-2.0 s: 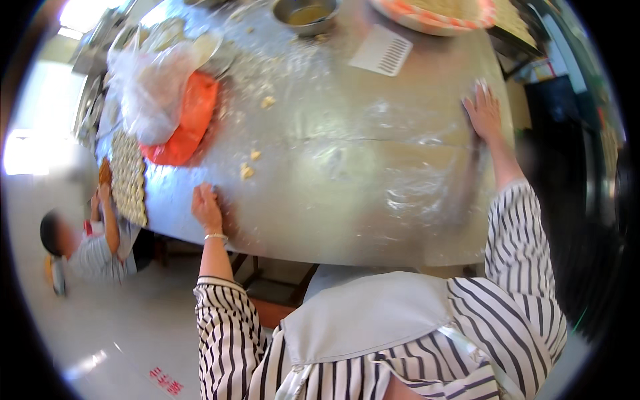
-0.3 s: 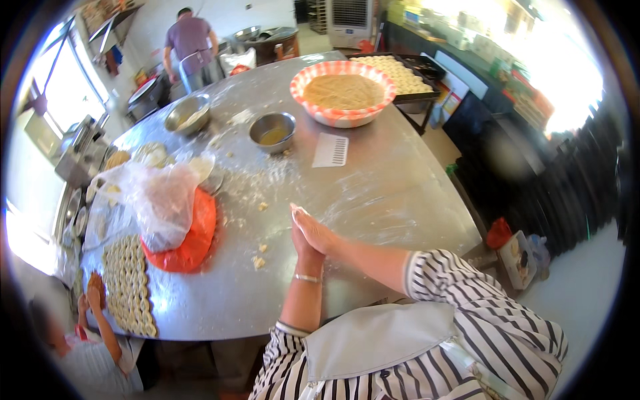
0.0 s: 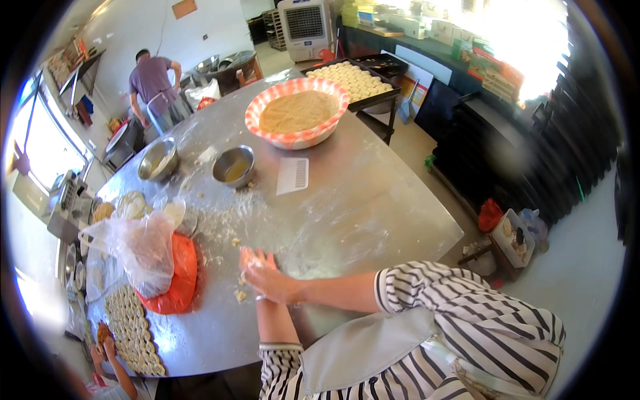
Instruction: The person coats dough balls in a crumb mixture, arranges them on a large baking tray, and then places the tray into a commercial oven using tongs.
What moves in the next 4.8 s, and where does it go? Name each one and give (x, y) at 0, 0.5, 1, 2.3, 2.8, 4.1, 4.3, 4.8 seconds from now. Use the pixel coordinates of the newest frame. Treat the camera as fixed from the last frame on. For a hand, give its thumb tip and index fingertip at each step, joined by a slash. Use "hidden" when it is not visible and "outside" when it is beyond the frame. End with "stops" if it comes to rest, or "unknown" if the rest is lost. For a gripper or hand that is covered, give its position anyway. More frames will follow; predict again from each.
left hand: (247, 256)/(246, 246) (285, 242)/(285, 240) (312, 242)/(313, 238) (433, 150)/(423, 146) (407, 99)/(403, 96) (355, 58)/(351, 58) (339, 51)/(335, 51) (304, 62)/(301, 64)
right hand: (242, 274)/(245, 254) (312, 264)/(304, 260) (357, 208)/(343, 222) (462, 157)/(459, 163) (460, 119)/(459, 124) (389, 67)/(389, 68) (392, 72)/(393, 74) (362, 70)/(363, 70)

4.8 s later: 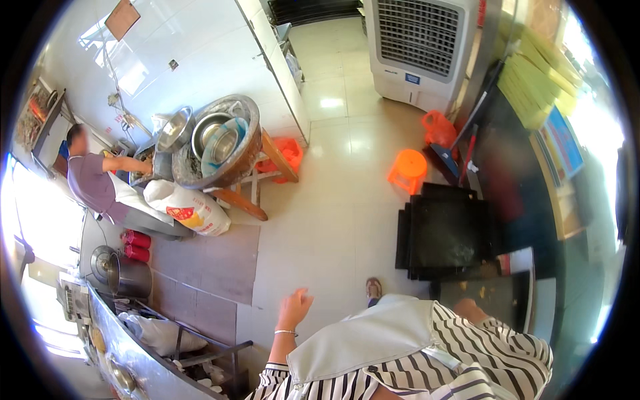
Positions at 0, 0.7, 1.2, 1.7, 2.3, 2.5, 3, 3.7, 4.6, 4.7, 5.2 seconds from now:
left hand: (310, 301)/(306, 293) (290, 184)/(289, 187) (308, 87)/(306, 88) (306, 64)/(306, 67) (299, 38)/(298, 40) (294, 41)/(294, 43) (281, 27)/(281, 29) (274, 38)/(274, 39) (236, 17)/(236, 19) (231, 18)/(231, 20) (221, 22)/(223, 21)
right hand: (448, 312)/(449, 315) (418, 196)/(419, 201) (393, 109)/(394, 113) (377, 64)/(378, 67) (364, 31)/(365, 34) (350, 16)/(350, 18) (332, 27)/(333, 28) (297, 10)/(298, 12) (284, 8)/(284, 9) stops

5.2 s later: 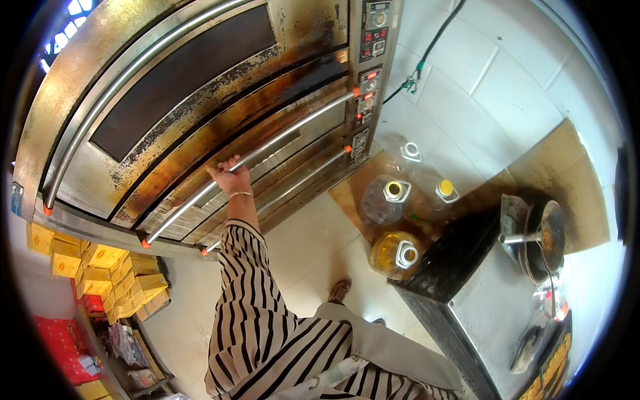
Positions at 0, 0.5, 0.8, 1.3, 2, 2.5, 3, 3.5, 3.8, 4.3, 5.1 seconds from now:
steel oven door with bar handle: (262, 166) (275, 176) (276, 188) stops
stained beige quilted oven mitt: (527, 348) (527, 348) (527, 348) (527, 348) (527, 348) (526, 345) (514, 319) (507, 317) stops
dark gray and beige oven mitt: hidden hidden hidden hidden hidden (513, 334) (513, 334) (518, 329) (518, 329) (513, 357) (435, 303)
left hand: (207, 171)/(222, 168) (242, 220)/(254, 218) (248, 223)/(257, 221) (293, 249)/(294, 248) (418, 321)/(412, 320) (452, 317)/(450, 314) (469, 325)/(469, 322) (464, 327)/(463, 325) (477, 328)/(476, 326) (508, 345)/(509, 343) (439, 316)/(443, 310)
right hand: (428, 339)/(426, 341) (414, 305)/(412, 308) (400, 300)/(399, 303) (409, 323)/(406, 325) (448, 385)/(441, 390) (516, 357)/(513, 359) (501, 344)/(501, 342) (507, 352)/(509, 349) (507, 353)/(510, 350) (528, 359)/(529, 361) (403, 342)/(410, 337)

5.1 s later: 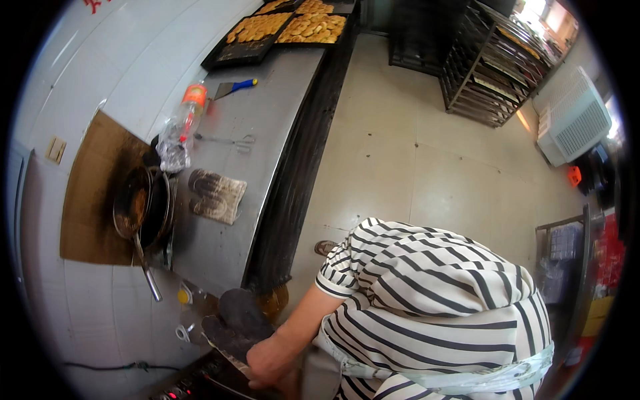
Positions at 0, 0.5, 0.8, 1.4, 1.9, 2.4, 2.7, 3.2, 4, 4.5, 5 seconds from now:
dark gray and beige oven mitt: (238, 328) (270, 381) (305, 394) (339, 396) outside outside outside outside outside outside outside
long metal tongs: (226, 141) (226, 141) (226, 141) hidden hidden hidden hidden hidden (205, 377) (238, 369) (249, 362)
left hand: (239, 333)/(236, 322) (271, 398)/(267, 388) outside/(274, 394) outside outside outside outside outside outside outside outside
right hand: (267, 380)/(261, 374) (268, 292)/(266, 289) (269, 181)/(271, 183) (269, 130)/(268, 122) (285, 136)/(291, 134) (281, 157)/(293, 161) (289, 153)/(295, 154) (263, 190)/(272, 188) (261, 321)/(282, 313) (277, 315)/(286, 302) (291, 299)/(281, 294)

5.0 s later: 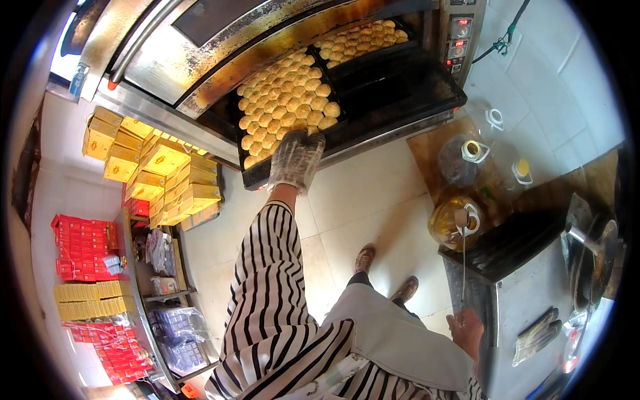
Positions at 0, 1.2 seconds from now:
dark gray and beige oven mitt: (296, 161) (423, 280)
long metal tongs: (464, 268) (440, 247)
black baking tray of round pastries: (286, 105) (290, 153)
left hand: (312, 157)/(316, 137) (457, 253)/(457, 237)
right hand: (449, 321)/(460, 321) (460, 296)/(471, 288)

